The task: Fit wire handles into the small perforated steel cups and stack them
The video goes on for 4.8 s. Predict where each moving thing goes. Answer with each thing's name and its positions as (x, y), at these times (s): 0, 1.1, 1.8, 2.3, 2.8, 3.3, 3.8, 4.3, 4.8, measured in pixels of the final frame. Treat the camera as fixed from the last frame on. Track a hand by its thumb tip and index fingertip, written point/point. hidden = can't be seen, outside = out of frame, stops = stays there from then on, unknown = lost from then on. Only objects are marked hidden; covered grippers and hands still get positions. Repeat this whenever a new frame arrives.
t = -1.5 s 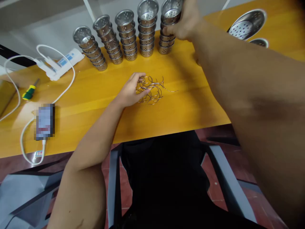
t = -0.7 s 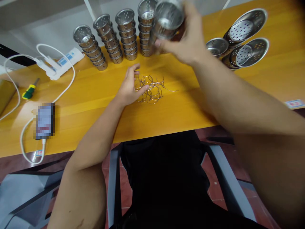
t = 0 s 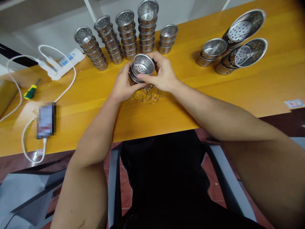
small perforated steel cup: (143, 66) (155, 59) (134, 72) (134, 73) (135, 74) (142, 82) (143, 82) (141, 78) (141, 79)
small perforated steel cup: (140, 74) (116, 71) stops
small perforated steel cup: (136, 79) (117, 77) stops
curved wire handle: hidden hidden hidden (152, 83) (152, 78) (150, 68) (155, 70) (155, 66) (150, 70)
left hand: (144, 88)/(136, 65) (123, 74)/(114, 59) (143, 80)/(131, 62) (143, 80)/(131, 63) (144, 85)/(133, 64) (148, 95)/(143, 73) (148, 96)/(145, 75) (148, 90)/(141, 70) (148, 92)/(141, 72)
right hand: (133, 81)/(136, 61) (144, 67)/(144, 51) (147, 84)/(145, 76) (149, 85)/(152, 85) (150, 82)/(154, 79) (146, 70)/(155, 71) (145, 74)/(154, 73) (146, 67)/(153, 69) (141, 74)/(149, 72)

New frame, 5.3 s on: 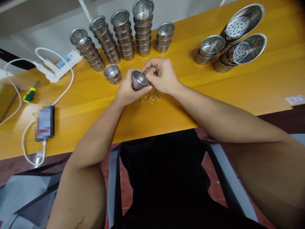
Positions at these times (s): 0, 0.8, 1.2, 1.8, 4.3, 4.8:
small perforated steel cup: (140, 80) (137, 80) (136, 79) (135, 76) (217, 37) (217, 37)
curved wire handle: (144, 75) (140, 81) (139, 81) (138, 78) hidden hidden
left hand: (149, 93)/(140, 73) (147, 91)/(140, 74) (146, 91)/(140, 73) (143, 87)/(135, 66) (128, 74)/(119, 58) unknown
right hand: (135, 75)/(143, 75) (138, 87)/(145, 80) (140, 87)/(144, 77) (139, 87)/(137, 82) (199, 40)/(191, 21) (146, 71)/(149, 64)

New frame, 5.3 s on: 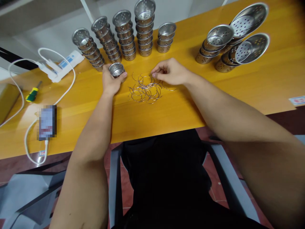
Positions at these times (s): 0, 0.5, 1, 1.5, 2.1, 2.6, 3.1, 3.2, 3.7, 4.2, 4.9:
small perforated steel cup: (116, 69) (118, 69) (118, 69) (119, 68) (147, 75) (150, 77) (165, 59) (166, 63) (167, 64) (168, 65) hidden
small perforated steel cup: (117, 76) (119, 75) (119, 75) (120, 75) (142, 79) (143, 83) (129, 71) (125, 71) (126, 69) (129, 71) (132, 70)
curved wire handle: hidden hidden hidden hidden hidden hidden hidden hidden hidden (150, 84) (152, 71)
left hand: (125, 72)/(117, 65) (127, 72)/(116, 66) (129, 70)/(115, 68) (133, 74)/(119, 65) (145, 90)/(140, 74) (150, 95)/(144, 78) (141, 77)/(125, 63) (138, 73)/(121, 61) (137, 73)/(121, 60) (137, 79)/(124, 63) (140, 85)/(126, 60)
right hand: (146, 80)/(151, 76) (148, 87)/(150, 85) (148, 86)/(150, 86) (143, 83)/(145, 77) (134, 80)/(135, 69) (135, 83)/(135, 74) (154, 68)/(157, 52) (157, 70)/(161, 56) (155, 68)/(158, 56) (152, 83)/(151, 86) (149, 70)/(153, 70)

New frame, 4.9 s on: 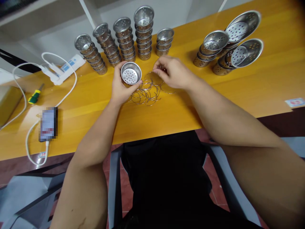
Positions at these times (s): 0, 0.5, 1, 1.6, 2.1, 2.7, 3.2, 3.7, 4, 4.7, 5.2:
small perforated steel cup: (131, 74) (139, 82) (140, 83) (137, 82) (137, 80) (137, 82) (141, 81) (142, 82) (143, 84) (141, 85) (140, 85)
curved wire handle: (151, 74) (149, 61) (148, 68) (151, 64) (149, 64) (146, 71) (146, 73) (147, 76) (146, 80) (143, 85) (143, 85)
left hand: (139, 88)/(126, 64) (143, 97)/(138, 71) (147, 95)/(140, 74) (148, 93)/(135, 72) (146, 91)/(135, 69) (148, 93)/(136, 72) (143, 98)/(139, 73) (144, 98)/(142, 75) (149, 100)/(145, 75) (150, 98)/(144, 81) (150, 96)/(143, 81)
right hand: (148, 73)/(153, 73) (153, 58)/(157, 64) (145, 66)/(150, 69) (146, 67)/(148, 67) (147, 66)/(148, 67) (142, 72)/(144, 71) (141, 76)/(145, 74) (140, 76)/(146, 76) (139, 80)/(144, 77) (143, 88)/(147, 82) (142, 90)/(146, 84)

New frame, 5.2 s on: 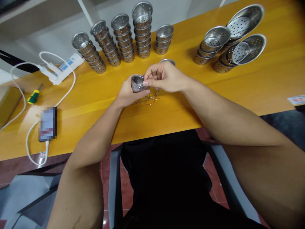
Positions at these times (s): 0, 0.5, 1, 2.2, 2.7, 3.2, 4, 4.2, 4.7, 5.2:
small perforated steel cup: (168, 63) (168, 63) (168, 63) (168, 63) (168, 63) (168, 63) (168, 63) (168, 63) (165, 67) (135, 74)
small perforated steel cup: (139, 83) (137, 81) (135, 79) (178, 46) (232, 9) (223, 30) (219, 32) (217, 36) stops
left hand: (149, 95)/(142, 80) (148, 92)/(141, 74) (145, 91)/(137, 69) (144, 87)/(140, 73) (143, 87)/(141, 75) (144, 87)/(142, 77) (145, 88)/(143, 78) (145, 88)/(143, 78) (144, 88)/(143, 77) (144, 84)/(134, 64)
right hand: (140, 89)/(145, 83) (140, 86)/(142, 74) (140, 93)/(141, 82) (174, 64)/(176, 35) (213, 23)/outside (203, 44)/(229, 18) (207, 36)/(221, 10) (220, 18)/outside (168, 77)/(167, 74) (141, 85)/(137, 80)

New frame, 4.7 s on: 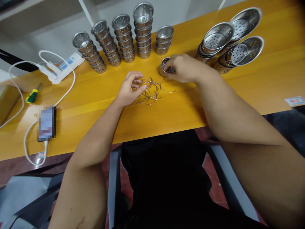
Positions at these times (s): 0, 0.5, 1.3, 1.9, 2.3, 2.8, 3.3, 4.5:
small perforated steel cup: (166, 67) (137, 74) (132, 74) (139, 80) (140, 80) (137, 77) (140, 78) (139, 77)
curved wire handle: hidden hidden (148, 83) (149, 68) (152, 72) (152, 67) (148, 70) (143, 72)
left hand: (144, 88)/(143, 77) (144, 84)/(134, 64) (141, 81)/(128, 67) (143, 94)/(139, 71) (144, 94)/(139, 70) (141, 93)/(133, 69) (141, 94)/(138, 70) (140, 97)/(138, 68)
right hand: (168, 77)/(167, 75) (141, 85)/(137, 80) (147, 83)/(149, 84) (145, 70)/(152, 70) (142, 76)/(150, 73) (143, 70)/(151, 70) (139, 73)/(149, 72) (135, 77)/(146, 74)

